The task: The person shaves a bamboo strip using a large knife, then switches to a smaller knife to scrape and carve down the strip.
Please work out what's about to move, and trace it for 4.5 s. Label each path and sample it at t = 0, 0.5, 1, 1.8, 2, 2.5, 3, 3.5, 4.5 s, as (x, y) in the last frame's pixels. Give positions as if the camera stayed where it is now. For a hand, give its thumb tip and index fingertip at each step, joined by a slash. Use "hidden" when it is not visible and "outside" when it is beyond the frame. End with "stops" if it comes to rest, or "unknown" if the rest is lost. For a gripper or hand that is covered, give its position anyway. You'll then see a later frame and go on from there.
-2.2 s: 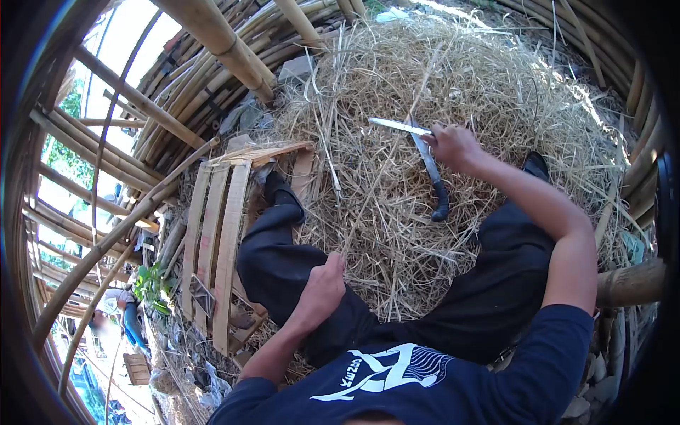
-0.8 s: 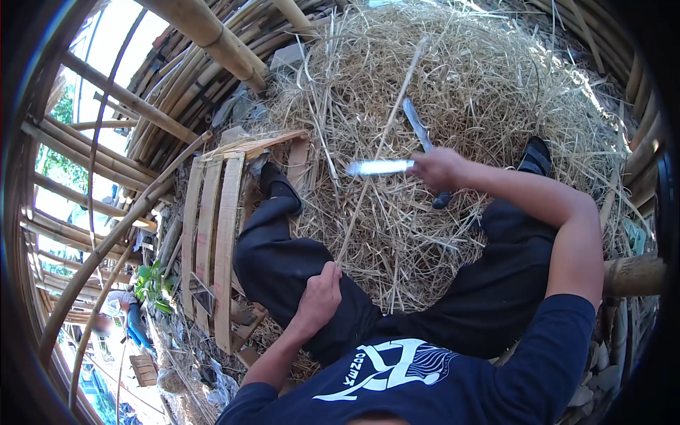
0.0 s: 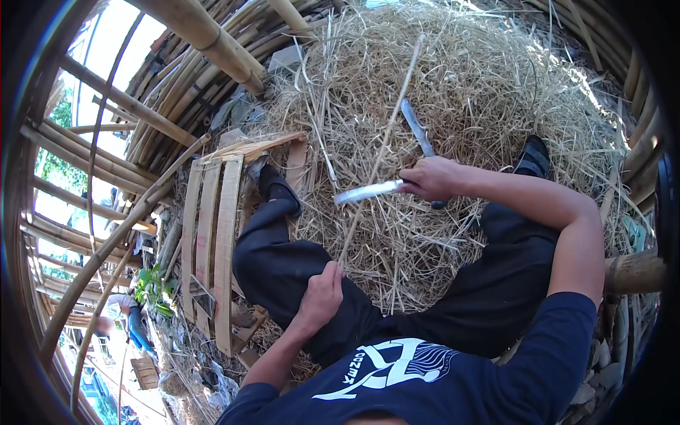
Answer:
thin bamboo strip: (382, 151) (388, 149) (393, 162) (402, 179) (403, 183) (393, 186) (348, 199) (309, 244) (393, 219)
small knife with black handle: (385, 188) (394, 161) (420, 122) (440, 127) (442, 127) (503, 108) (479, 134) (391, 87) (421, 95)
left hand: (338, 269)/(337, 274) (342, 272)/(341, 276) (340, 274)/(339, 279) (335, 300)/(334, 302) (334, 305)/(333, 309) (310, 321)/(310, 327) (320, 286)/(328, 301) (328, 177)/(341, 193) (410, 197)/(409, 202)
right hand: (401, 188)/(416, 184) (409, 164)/(423, 165) (434, 126)/(447, 133) (454, 131)/(466, 132) (460, 130)/(469, 133) (505, 111)/(518, 123) (489, 146)/(496, 143) (400, 121)/(423, 138) (409, 110)/(420, 123)

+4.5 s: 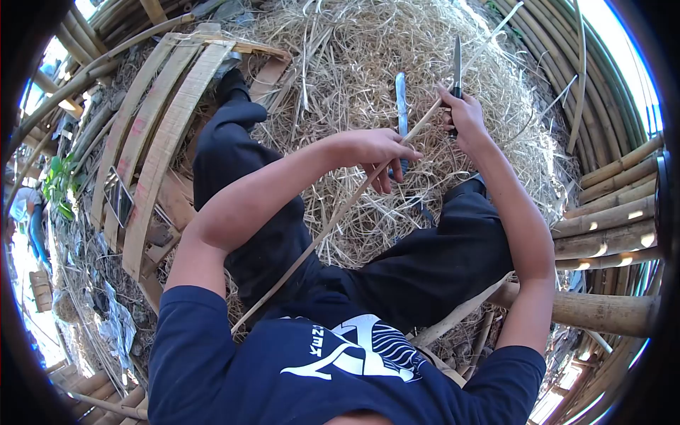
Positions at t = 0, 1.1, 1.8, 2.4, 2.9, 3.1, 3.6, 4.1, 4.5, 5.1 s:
thin bamboo strip: (380, 168) (380, 176) (379, 174) (378, 173) (371, 173) (362, 164) (371, 167) (359, 154) (361, 161) (373, 166)
small knife with black handle: (457, 83) (414, 122) (411, 122) (412, 123) (412, 118) (409, 116) (412, 106) (404, 96) (396, 96) (412, 102)
left hand: (418, 155)/(405, 160) (417, 161)/(403, 162) (414, 164)/(401, 158) (416, 164)/(401, 160) (412, 152)/(400, 152) (408, 129)/(399, 136) (410, 118)/(408, 124) (393, 93)/(401, 102) (396, 99)/(397, 118) (396, 131)/(390, 144)
right hand: (440, 86)/(441, 101) (421, 151)/(431, 151) (418, 154)/(426, 150) (416, 157)/(426, 151) (412, 150)/(422, 148) (406, 132)/(410, 143) (411, 121)/(406, 133) (402, 111)/(396, 130) (386, 116)/(392, 133) (397, 111)/(403, 122)

